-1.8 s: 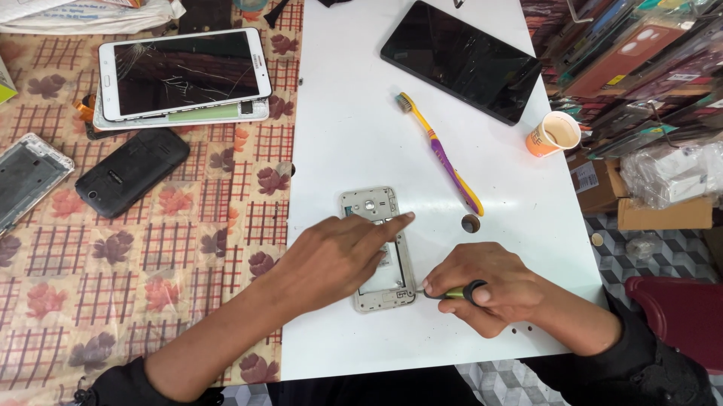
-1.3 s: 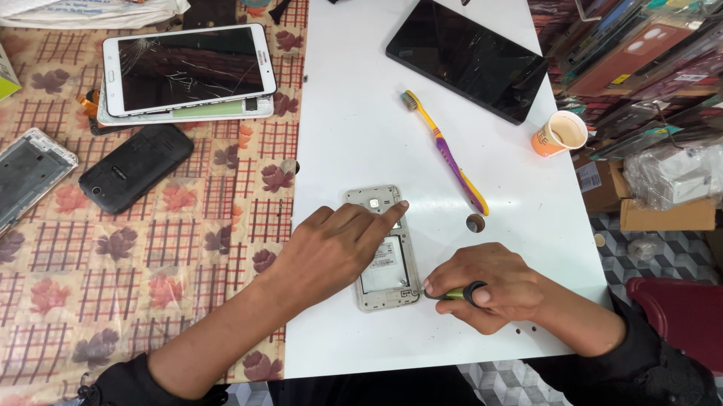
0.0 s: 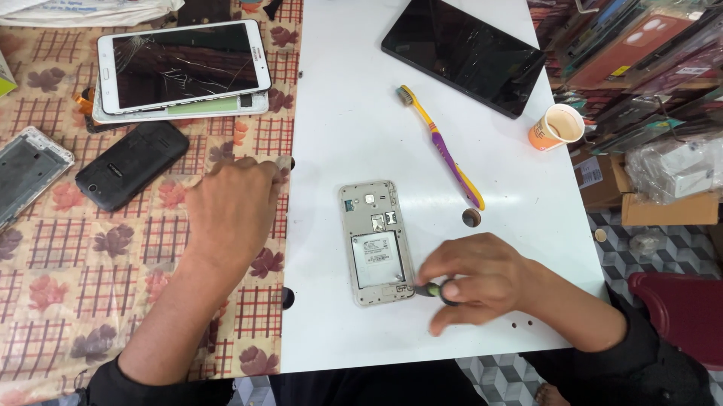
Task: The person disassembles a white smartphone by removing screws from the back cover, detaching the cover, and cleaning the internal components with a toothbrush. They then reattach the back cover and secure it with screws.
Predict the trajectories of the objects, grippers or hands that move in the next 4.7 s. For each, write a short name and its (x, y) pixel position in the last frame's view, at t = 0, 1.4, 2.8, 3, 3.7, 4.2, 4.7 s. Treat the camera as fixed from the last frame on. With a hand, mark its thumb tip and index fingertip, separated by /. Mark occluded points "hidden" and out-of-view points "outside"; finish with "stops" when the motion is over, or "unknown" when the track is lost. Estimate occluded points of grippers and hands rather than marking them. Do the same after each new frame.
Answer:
black and green screwdriver: (433, 290) (434, 280) (435, 283) (433, 277) (427, 286) (447, 267) (449, 278)
left hand: (274, 180)/(268, 179) (261, 197)/(258, 199) (302, 195)/(314, 181) (303, 198)/(319, 184) (374, 263)/(390, 258) (389, 281)/(395, 263) (392, 294)/(414, 256)
right hand: (433, 335)/(439, 288) (423, 299)/(433, 274) (416, 306)/(435, 264) (431, 299)/(434, 263) (430, 315)/(436, 285) (430, 295)/(469, 242) (422, 301)/(437, 272)

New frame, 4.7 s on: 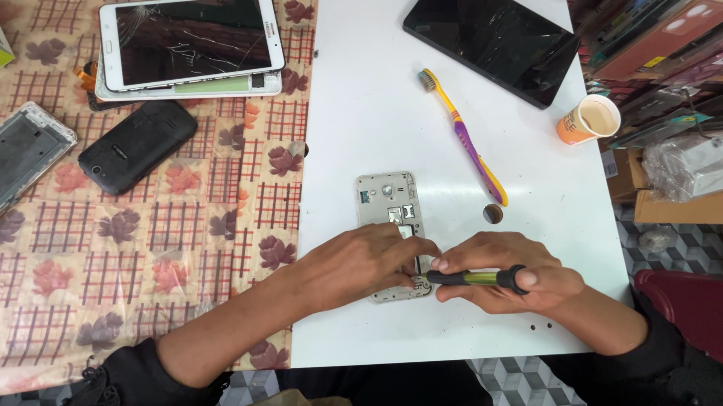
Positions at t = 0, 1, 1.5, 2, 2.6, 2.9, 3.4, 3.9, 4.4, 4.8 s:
black and green screwdriver: (472, 277) (469, 276) (454, 297) (454, 304) (445, 314) (444, 327) (451, 330) (442, 312) (440, 331) (438, 327)
left hand: (408, 289)/(432, 251) (397, 288)/(431, 243) (327, 174)/(322, 153) (321, 178)/(316, 155) (282, 178)/(285, 173) (258, 196)/(268, 196) (295, 186)/(309, 186) (388, 265)/(400, 254) (396, 274)/(410, 263) (400, 280)/(413, 268)
right hand: (442, 299)/(461, 271) (438, 296)/(487, 260) (428, 319)/(476, 274) (423, 315)/(462, 294) (430, 314)/(468, 312) (486, 347)/(433, 317) (486, 345)/(432, 313) (435, 317)/(466, 311) (425, 340)/(468, 348) (452, 337)/(416, 311)

